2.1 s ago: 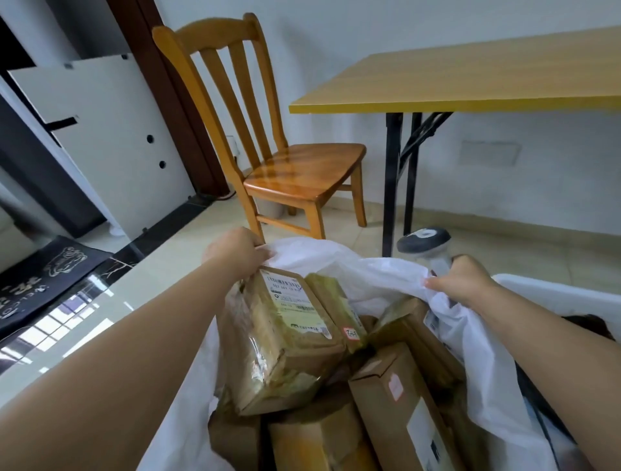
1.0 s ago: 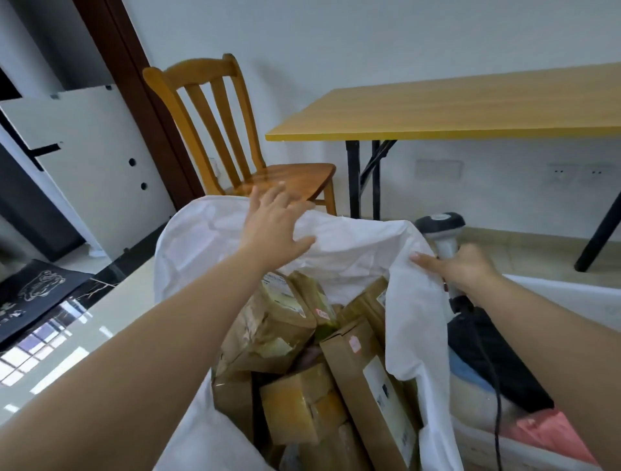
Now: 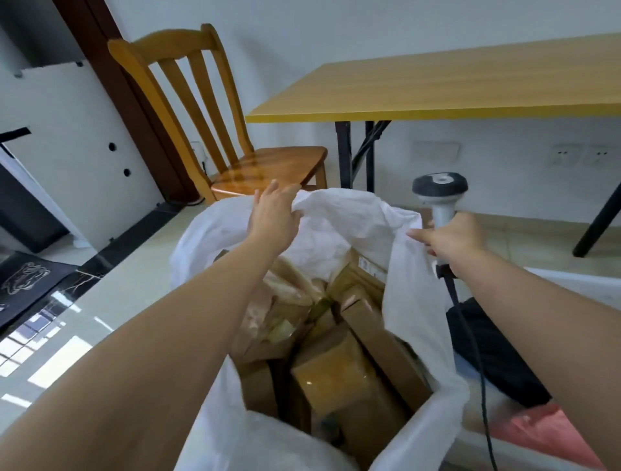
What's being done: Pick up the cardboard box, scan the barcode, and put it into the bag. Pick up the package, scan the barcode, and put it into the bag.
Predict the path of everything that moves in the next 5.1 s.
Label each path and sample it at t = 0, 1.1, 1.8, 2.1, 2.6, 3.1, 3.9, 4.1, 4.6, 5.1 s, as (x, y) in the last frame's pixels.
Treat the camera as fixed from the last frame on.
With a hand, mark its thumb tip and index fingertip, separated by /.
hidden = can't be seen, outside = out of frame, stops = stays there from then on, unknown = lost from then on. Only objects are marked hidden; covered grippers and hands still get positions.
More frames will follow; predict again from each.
large white woven sack: (320, 335) (294, 368) (337, 377) (345, 360) (354, 345) (396, 400) (282, 292) stops
corded grey barcode scanner: (441, 204) (471, 274) (528, 316) (497, 292) (504, 270) (571, 324) outside outside outside outside
pink plastic mailer: (543, 432) (543, 432) (543, 432) (543, 432) (543, 432) (543, 432) (543, 432) (543, 432) (600, 458) outside
left hand: (297, 206)/(296, 185) (302, 409)/(276, 369) outside (430, 448)/(423, 414) (431, 424)/(442, 415) (491, 448)/(482, 441) (584, 376)/(577, 366) outside (577, 452)/(556, 409) (569, 334)/(574, 326)
right hand: (403, 231)/(429, 230) (449, 309)/(464, 299) (504, 357)/(522, 346) (466, 327)/(501, 322) (500, 307)/(507, 300) (543, 353)/(550, 353) outside outside outside outside

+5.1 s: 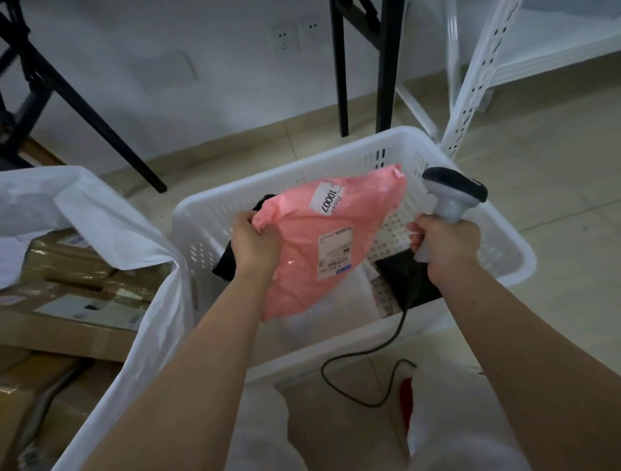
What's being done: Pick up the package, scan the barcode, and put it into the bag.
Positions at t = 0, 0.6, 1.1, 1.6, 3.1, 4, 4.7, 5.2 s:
corded grey barcode scanner: (450, 202) (402, 204) (402, 194) (382, 179) (364, 216) (228, 198) (253, 227) (330, 220)
pink plastic mailer: (320, 238) (321, 239) (327, 252) (296, 207) (280, 225) outside (58, 335) (41, 345)
black plastic mailer: (233, 254) (233, 254) (233, 254) (233, 254) (233, 254) (233, 254) (233, 254) (280, 259)
left hand: (261, 228)/(264, 218) (274, 228)/(296, 227) (312, 263)/(287, 260) (255, 222)/(231, 218) (233, 212)/(234, 230) outside (44, 378)/(19, 334) (263, 221)/(248, 205)
right hand: (414, 219)/(419, 225) (359, 220)/(376, 232) (365, 216)/(380, 224) (357, 191)/(364, 202) (346, 239)/(359, 233) (195, 217)/(213, 226) (226, 237)/(244, 255) (308, 229)/(319, 247)

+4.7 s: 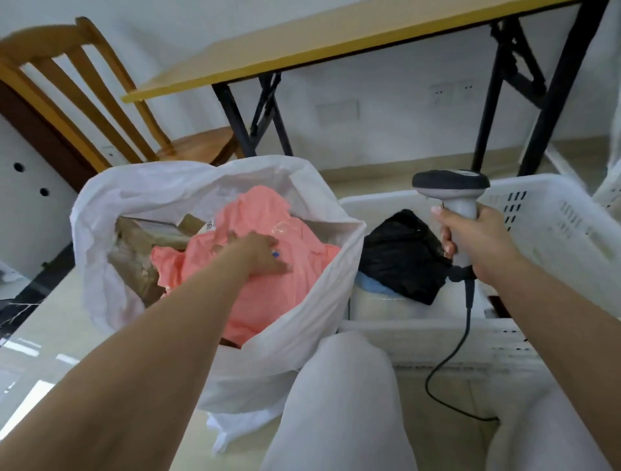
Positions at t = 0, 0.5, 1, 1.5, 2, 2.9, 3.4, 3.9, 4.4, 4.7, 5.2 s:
corded grey barcode scanner: (456, 201) (487, 225) (467, 230) (475, 225) (514, 220) (536, 197) (539, 198) (541, 200) (540, 199) (535, 179) (444, 199)
black plastic mailer: (405, 255) (432, 247) (412, 252) (417, 262) (424, 262) (425, 208) (407, 211) (403, 214) (399, 215) (388, 190) (239, 221)
left hand: (292, 264)/(273, 241) (427, 217)/(415, 205) (395, 234)/(378, 226) (395, 215)/(388, 238) (433, 240)/(407, 214) (406, 203)/(404, 197) (397, 206)/(394, 200) (395, 208)/(391, 200) (395, 208)/(392, 199) (386, 187)/(383, 174) (201, 196)/(169, 178)
right hand: (434, 205)/(443, 218) (465, 229)/(473, 242) (451, 237)/(458, 243) (460, 231)/(466, 238) (493, 227)/(498, 233) (510, 201)/(515, 210) (513, 209)/(514, 215) (513, 215)/(525, 222) (512, 213)/(519, 218) (506, 187)/(514, 194) (420, 207)/(428, 214)

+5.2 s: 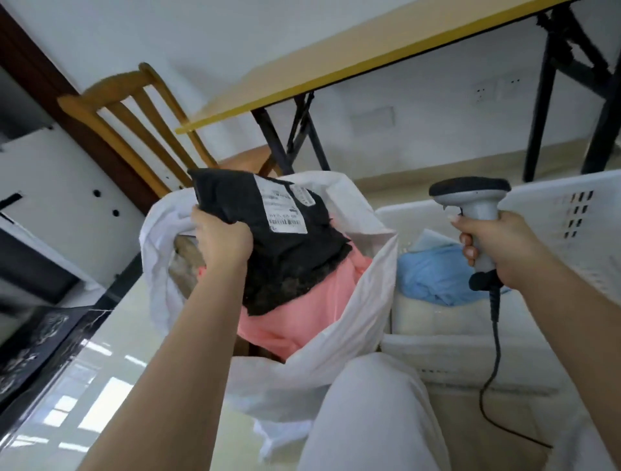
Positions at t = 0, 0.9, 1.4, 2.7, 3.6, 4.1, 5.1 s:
corded grey barcode scanner: (476, 207) (530, 221) (549, 232) (558, 236) (575, 201) (587, 197) (564, 190)
black plastic mailer: (272, 236) (269, 261) (286, 269) stops
light blue plastic mailer: (439, 275) (439, 275) (439, 275) (446, 259) (458, 236) (450, 235) (414, 177)
left hand: (233, 218)/(205, 204) (334, 267)/(309, 258) (466, 232)/(456, 216) (440, 244)/(424, 228) (448, 231)/(439, 228) (441, 230)/(433, 228) (396, 181)/(363, 167)
right hand: (450, 217)/(459, 223) (498, 231)/(509, 239) (521, 242)/(535, 251) (530, 247)/(542, 252) (545, 215)/(549, 224) (553, 213)/(564, 224) (531, 193)/(542, 205)

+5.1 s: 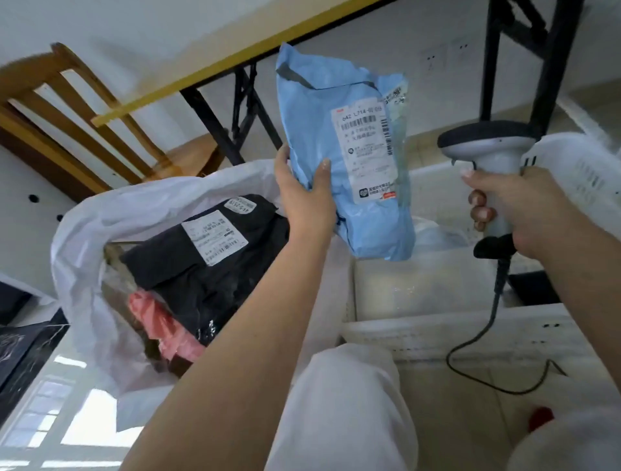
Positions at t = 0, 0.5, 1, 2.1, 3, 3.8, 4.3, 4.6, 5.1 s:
corded grey barcode scanner: (493, 160) (408, 205) (399, 200) (457, 199) (483, 218) (515, 202) (514, 190) (518, 186) (548, 158)
light blue plastic mailer: (349, 155) (199, 242) (170, 234) (155, 230) hidden (203, 220) stops
white padded envelope: (417, 284) (417, 284) (417, 284) (417, 284) (424, 291) (433, 257) (426, 225) (419, 207) (411, 194)
left hand: (325, 162)/(290, 149) (136, 249)/(147, 259) (122, 229)/(101, 244) (259, 207)/(240, 205) (416, 269)/(403, 251) (426, 208)/(418, 240) (404, 222)/(384, 162) (389, 202)/(388, 198) (370, 197)/(368, 188)
right hand: (462, 165)/(473, 178) (384, 218)/(398, 228) (376, 210)/(387, 218) (430, 208)/(438, 215) (464, 227)/(470, 234) (490, 214)/(498, 220) (483, 203)/(492, 213) (489, 201)/(491, 211) (509, 173)/(519, 181)

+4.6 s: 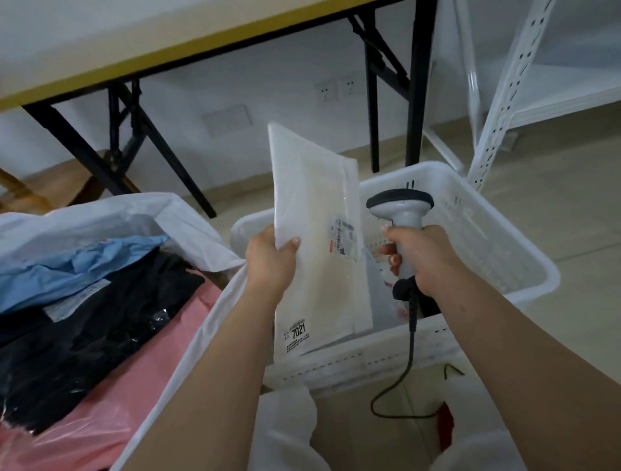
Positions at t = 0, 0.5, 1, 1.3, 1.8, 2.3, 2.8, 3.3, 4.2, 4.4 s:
large white woven sack: (107, 320) (107, 320) (107, 320) (107, 320) (107, 320) (107, 320) (107, 320) (107, 320) (69, 391) (65, 392)
corded grey barcode scanner: (403, 215) (420, 191) (419, 188) (422, 186) (427, 186) (426, 187) (398, 198) (272, 235) (253, 243) (245, 244)
white padded envelope: (318, 243) (312, 229) (309, 223) (310, 222) (314, 223) (313, 223) (264, 228) outside outside (32, 288)
left hand: (294, 235)/(293, 230) (277, 229)/(274, 220) (275, 229)/(270, 221) (278, 227)/(270, 220) (281, 228)/(275, 219) (282, 227)/(277, 219) (224, 221)/(224, 213) outside outside outside/(1, 181)
right hand: (381, 229)/(385, 237) (393, 204)/(401, 211) (394, 203)/(403, 211) (397, 203)/(407, 210) (402, 203)/(411, 210) (401, 203)/(409, 208) (368, 208)/(379, 216) (243, 252)/(258, 262) (248, 282)/(256, 267) (238, 282)/(246, 269)

